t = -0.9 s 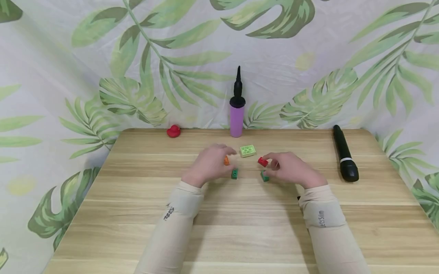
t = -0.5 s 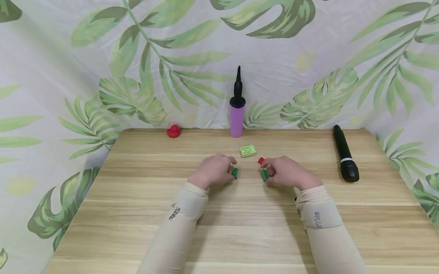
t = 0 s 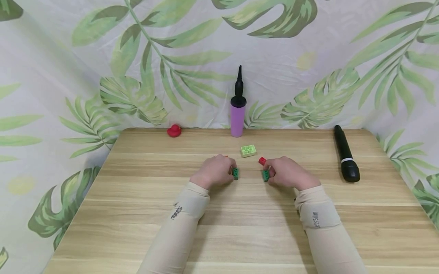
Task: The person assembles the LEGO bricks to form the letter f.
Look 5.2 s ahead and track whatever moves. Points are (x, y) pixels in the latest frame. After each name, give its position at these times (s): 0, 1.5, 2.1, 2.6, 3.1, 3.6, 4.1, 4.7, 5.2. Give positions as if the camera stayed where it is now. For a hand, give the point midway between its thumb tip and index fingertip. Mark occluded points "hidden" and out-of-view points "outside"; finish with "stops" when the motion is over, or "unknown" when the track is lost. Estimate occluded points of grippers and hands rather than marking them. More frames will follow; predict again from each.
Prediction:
small dark green LEGO brick: (235, 174) (248, 180) stops
small dark green LEGO brick: (265, 175) (252, 174) stops
left hand: (224, 173) (238, 177) (238, 179) (238, 178) (217, 160) (207, 162) (203, 163) (213, 161) (216, 160)
right hand: (258, 175) (244, 174) stops

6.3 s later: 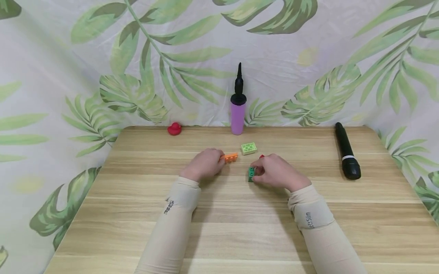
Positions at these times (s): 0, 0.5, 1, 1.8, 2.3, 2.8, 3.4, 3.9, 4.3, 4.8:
flat orange LEGO brick: (230, 158) (235, 160) (235, 162) (247, 161) (250, 167) (249, 169) stops
left hand: (216, 161) (219, 156) (219, 163) (231, 163) (236, 169) stops
right hand: (243, 173) (243, 173) (243, 175) (249, 169) (248, 169) (248, 172) (249, 173) (249, 173) (253, 169) (255, 159)

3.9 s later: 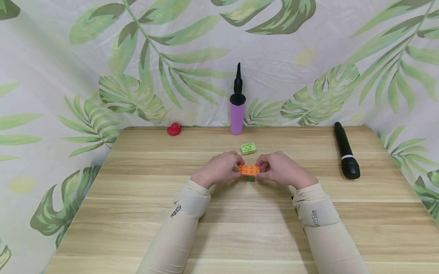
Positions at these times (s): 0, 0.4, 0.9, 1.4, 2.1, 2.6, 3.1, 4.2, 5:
small red LEGO brick: (261, 157) (261, 157) (264, 160) (267, 162) (255, 164) (254, 166) stops
right hand: (248, 173) (252, 169) (255, 159) (257, 165) (246, 168) (243, 169) (243, 169) (243, 170) (249, 150)

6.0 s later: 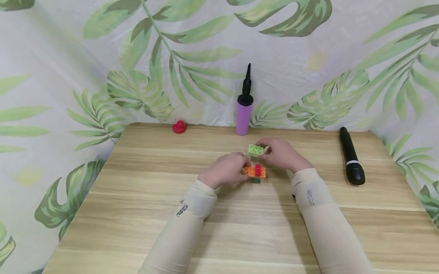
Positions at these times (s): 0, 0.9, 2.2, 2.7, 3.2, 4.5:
light green LEGO brick: (256, 150) (258, 154) (256, 159) (256, 164) stops
left hand: (240, 171) (244, 155) (242, 161) (240, 166) stops
right hand: (248, 151) (252, 155) (251, 162) (251, 166) stops

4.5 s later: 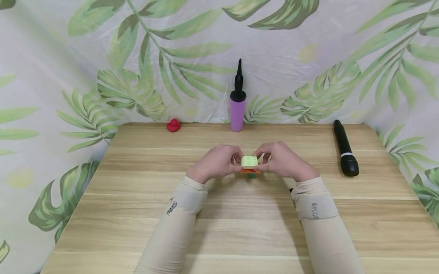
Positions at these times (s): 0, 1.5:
left hand: (234, 164) (234, 155)

